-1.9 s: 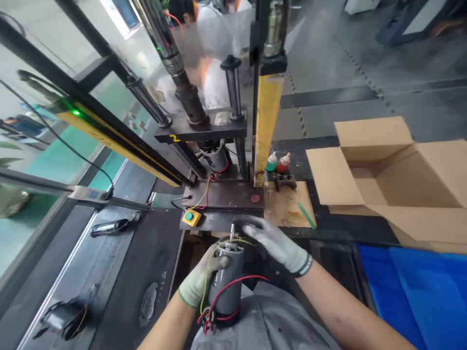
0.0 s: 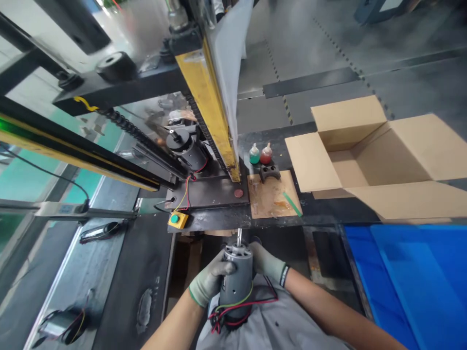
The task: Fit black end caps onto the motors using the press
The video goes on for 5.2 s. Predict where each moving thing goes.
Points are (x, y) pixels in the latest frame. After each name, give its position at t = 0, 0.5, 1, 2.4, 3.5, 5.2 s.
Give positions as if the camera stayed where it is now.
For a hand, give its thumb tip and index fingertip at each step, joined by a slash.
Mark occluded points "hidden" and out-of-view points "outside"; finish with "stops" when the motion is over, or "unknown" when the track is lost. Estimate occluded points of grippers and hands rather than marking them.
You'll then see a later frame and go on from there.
grey motor with wires: (236, 282) (230, 276) (228, 273) (232, 270) (222, 270) hidden
green applicator stick: (292, 203) (287, 197) (288, 199) (288, 204) (239, 228) (289, 201)
left hand: (233, 267)/(244, 252) (228, 256)/(234, 247) (223, 254)/(229, 246) (231, 250)/(237, 246) (230, 248)/(231, 242) unknown

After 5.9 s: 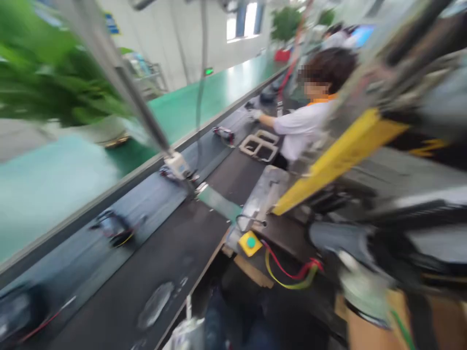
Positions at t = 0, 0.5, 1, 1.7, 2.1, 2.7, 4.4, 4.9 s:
grey motor with wires: hidden outside outside (292, 304) (359, 283) (327, 233) hidden (345, 206)
grey motor with black end cap and wires: hidden (148, 292) (77, 327) hidden hidden hidden hidden hidden

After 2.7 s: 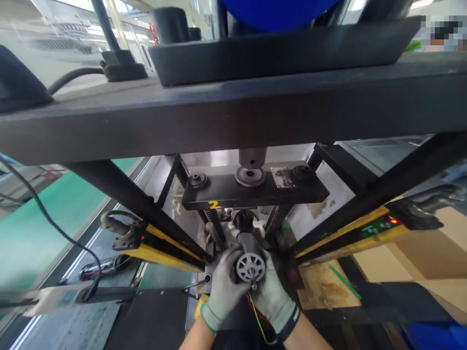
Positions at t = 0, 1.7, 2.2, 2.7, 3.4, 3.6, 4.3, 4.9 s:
grey motor with wires: (250, 264) hidden (248, 232) (248, 232) (252, 228) (252, 227) (248, 222) (249, 225)
black round end cap: hidden hidden hidden outside (251, 212) (253, 210) (247, 207) (247, 210)

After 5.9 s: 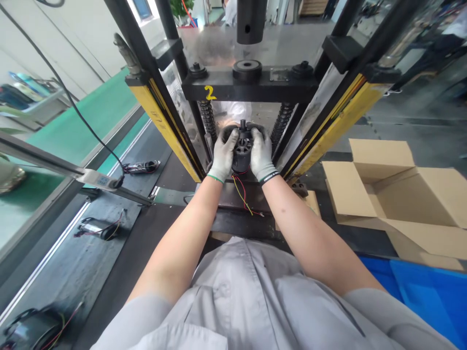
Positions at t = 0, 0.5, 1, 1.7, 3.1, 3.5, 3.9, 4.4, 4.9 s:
open cardboard box: (400, 199) (400, 199) (400, 199) (400, 199) (404, 185) (407, 195) (415, 203) (408, 190) (409, 188)
black round end cap: hidden hidden hidden hidden (350, 179) (350, 179) (353, 187) (357, 197) (360, 206)
left hand: (238, 129)/(238, 127) (239, 127)/(238, 127) (238, 130)/(236, 129) (214, 226)/(211, 211) (391, 219)/(375, 211) (385, 229)/(377, 225) (380, 232)/(380, 233) (385, 225)/(383, 227) (398, 226)/(393, 223)
right hand: (255, 127)/(249, 127) (255, 127)/(248, 126) (253, 129)/(247, 127) (253, 226)/(244, 222) unknown

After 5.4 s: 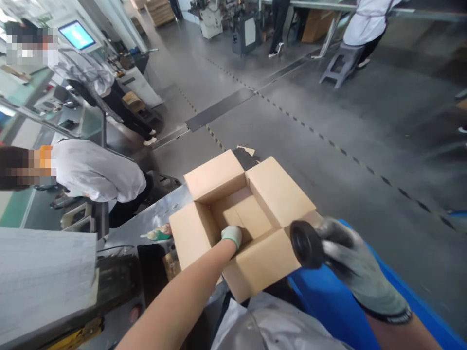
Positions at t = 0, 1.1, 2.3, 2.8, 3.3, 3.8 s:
open cardboard box: (239, 219) (239, 219) (239, 219) (239, 219) (282, 152) hidden
black round end cap: (306, 244) (244, 269) (249, 259) stops
black round end cap: hidden (210, 288) (242, 273) (233, 269) (235, 262) (235, 262)
left hand: (245, 237)/(241, 233) (204, 288)/(203, 295) (240, 275)/(241, 273) (232, 278)/(228, 265) (229, 305)/(229, 290) outside/(312, 332)
right hand: (312, 238)/(314, 240) (245, 266)/(248, 268) (249, 259)/(250, 259) (237, 222)/(229, 206) (312, 227)/(317, 224) unknown

